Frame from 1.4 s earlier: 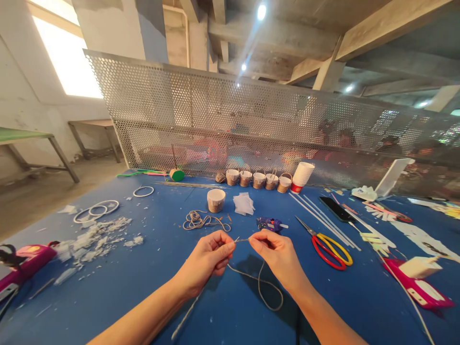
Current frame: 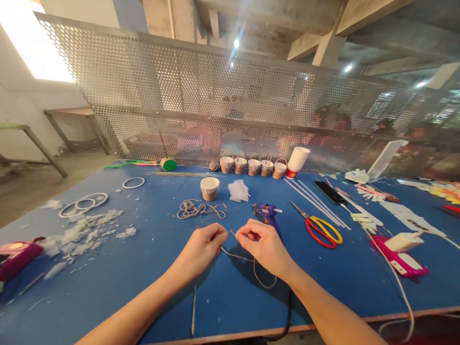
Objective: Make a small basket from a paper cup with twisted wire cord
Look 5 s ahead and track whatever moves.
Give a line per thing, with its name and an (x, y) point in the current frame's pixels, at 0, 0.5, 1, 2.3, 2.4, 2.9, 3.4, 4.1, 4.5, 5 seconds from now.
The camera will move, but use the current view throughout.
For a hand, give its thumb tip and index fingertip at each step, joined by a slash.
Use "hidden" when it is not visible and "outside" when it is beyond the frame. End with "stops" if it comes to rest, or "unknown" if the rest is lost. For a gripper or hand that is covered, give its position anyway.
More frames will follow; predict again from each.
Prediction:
twine-wrapped wire cord: (229, 234) (231, 239) (231, 233) (230, 231) (230, 230) (226, 228) (219, 220) (229, 236) (234, 236) (244, 248)
blue hot glue gun: (267, 212) (267, 212) (267, 212) (267, 212) (267, 212) (267, 212) (267, 212) (267, 216) (264, 213) (284, 208)
left hand: (230, 232)/(226, 245) (234, 239)/(226, 250) (233, 232)/(226, 240) (232, 230)/(228, 240) (233, 230)/(230, 238) (228, 228)/(222, 234) (213, 215)/(212, 216) (225, 225)/(222, 227) (233, 224)/(231, 226) (252, 226)/(253, 227)
right hand: (239, 237)/(237, 244) (241, 232)/(239, 238) (241, 232)/(239, 239) (239, 233)/(237, 239) (238, 232)/(236, 238) (229, 232)/(234, 241) (231, 233)/(226, 227) (271, 223)/(273, 224) (263, 222)/(260, 220) (270, 218)/(268, 218)

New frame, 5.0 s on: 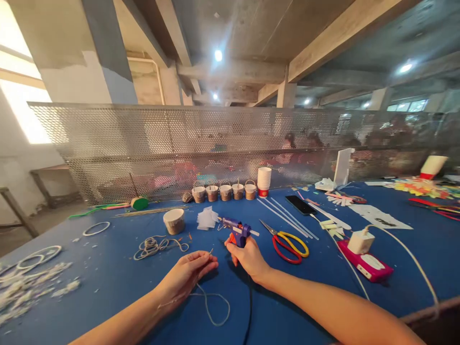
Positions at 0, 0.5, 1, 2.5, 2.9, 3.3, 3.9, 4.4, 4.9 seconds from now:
twine-wrapped wire cord: (201, 284) (218, 260) (210, 294) (201, 282) stops
blue hot glue gun: (239, 230) (233, 232) (229, 238) (237, 258) (235, 259) (236, 259) (236, 260) (231, 268) (231, 266)
left hand: (212, 256)/(211, 257) (223, 263)/(222, 265) (224, 264)/(224, 263) (208, 259)/(206, 260) stops
right hand: (227, 243)/(228, 243) (222, 251)/(225, 250) (222, 257)/(225, 259) (234, 268)/(235, 273) (231, 269)/(232, 278) (232, 268)/(233, 276) (232, 268)/(235, 277) (229, 275)/(235, 286) (228, 277)/(234, 286)

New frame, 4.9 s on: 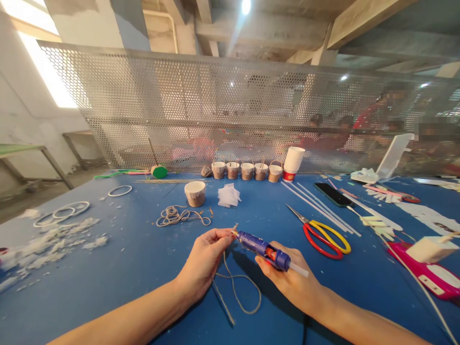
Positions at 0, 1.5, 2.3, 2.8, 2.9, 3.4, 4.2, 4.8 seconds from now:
twine-wrapped wire cord: (225, 259) (223, 255) (226, 251) (232, 230) (232, 230) (231, 234) (227, 261) (207, 264)
blue hot glue gun: (264, 249) (271, 224) stops
left hand: (238, 236)/(233, 238) (232, 232)/(229, 233) (233, 235)/(230, 238) (232, 232)/(227, 239) (231, 231)/(223, 239) (228, 236)/(222, 247) (224, 258)/(216, 271) (202, 264)/(203, 278)
right hand: (259, 259)/(264, 270) (265, 231)/(265, 230) (231, 233)/(228, 231) (237, 234)/(238, 237) (238, 233)/(238, 238) (237, 236)/(238, 240) (239, 253)/(239, 251) (213, 264)/(216, 263)

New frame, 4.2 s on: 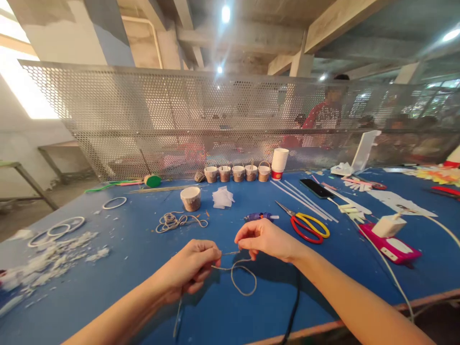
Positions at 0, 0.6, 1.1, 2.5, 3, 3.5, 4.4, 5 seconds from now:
twine-wrapped wire cord: (226, 254) (209, 258) (196, 265) (189, 300) (176, 286) (185, 305) (180, 312) (168, 295)
left hand: (223, 251)/(218, 264) (205, 257)/(206, 269) (191, 267)/(193, 279) (178, 303)/(175, 319) (164, 294)/(168, 306) (176, 309)/(174, 324) (168, 320)/(169, 333) (157, 309)/(164, 318)
right hand: (236, 246)/(236, 245) (215, 257)/(217, 257) (210, 270)/(207, 277) (193, 292)/(193, 292) (189, 284)/(181, 292) (193, 296)/(194, 297) (185, 300)/(187, 300) (179, 296)/(172, 305)

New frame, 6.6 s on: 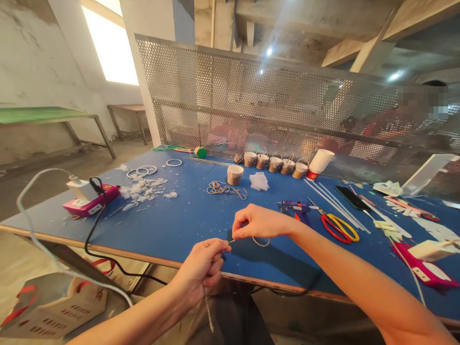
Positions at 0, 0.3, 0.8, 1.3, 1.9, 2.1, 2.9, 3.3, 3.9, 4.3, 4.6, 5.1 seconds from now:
twine-wrapped wire cord: (231, 241) (227, 234) (236, 249) (226, 238) (237, 250) (230, 247) (235, 239) (235, 234) (237, 232) (241, 227) (233, 217) (240, 216)
blue hot glue gun: (298, 209) (298, 209) (298, 209) (298, 209) (298, 209) (298, 209) (298, 209) (298, 209) (298, 209) (298, 209) (298, 209) (288, 200)
left hand: (229, 242)/(226, 250) (224, 236)/(221, 244) (233, 248)/(230, 257) (226, 236)/(225, 245) (234, 251)/(230, 259) (232, 246)/(228, 256) (230, 243)/(232, 249) (231, 239)/(233, 242) (234, 232)/(236, 234) (239, 233)/(241, 237) (231, 224)/(231, 225) (237, 207)/(239, 206)
right hand: (235, 238)/(236, 242) (234, 236)/(229, 243) (237, 246)/(238, 247) (233, 237)/(233, 246) (238, 245)/(237, 249) (235, 242)/(234, 250) (234, 247)/(235, 250) (236, 246)/(238, 250) (237, 222)/(236, 227) (244, 215)/(241, 220) (284, 217)/(287, 227) (280, 204)/(280, 207)

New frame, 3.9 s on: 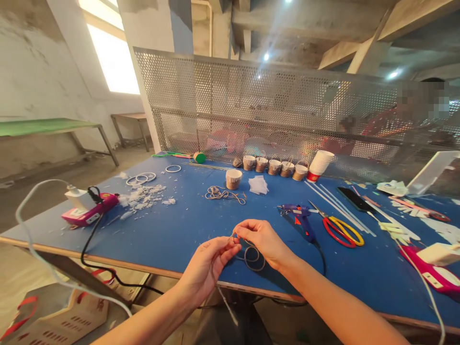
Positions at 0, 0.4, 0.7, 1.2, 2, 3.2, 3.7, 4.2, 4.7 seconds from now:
twine-wrapped wire cord: (234, 240) (239, 234) (231, 223) (238, 222) (244, 216) stops
blue hot glue gun: (298, 216) (298, 216) (298, 216) (287, 205) (272, 215) (272, 218) (269, 220) (273, 216) (273, 216)
left hand: (231, 239)/(233, 242) (236, 240)/(238, 244) (228, 230)/(228, 231) (235, 212)/(237, 212) (246, 203)/(246, 208) stops
right hand: (234, 229)/(234, 234) (241, 221)/(239, 227) (283, 222)/(287, 233) (279, 208)/(280, 212) (268, 218)/(263, 225) (266, 222)/(261, 229) (265, 222)/(262, 230) (268, 219)/(263, 226) (268, 219)/(262, 226)

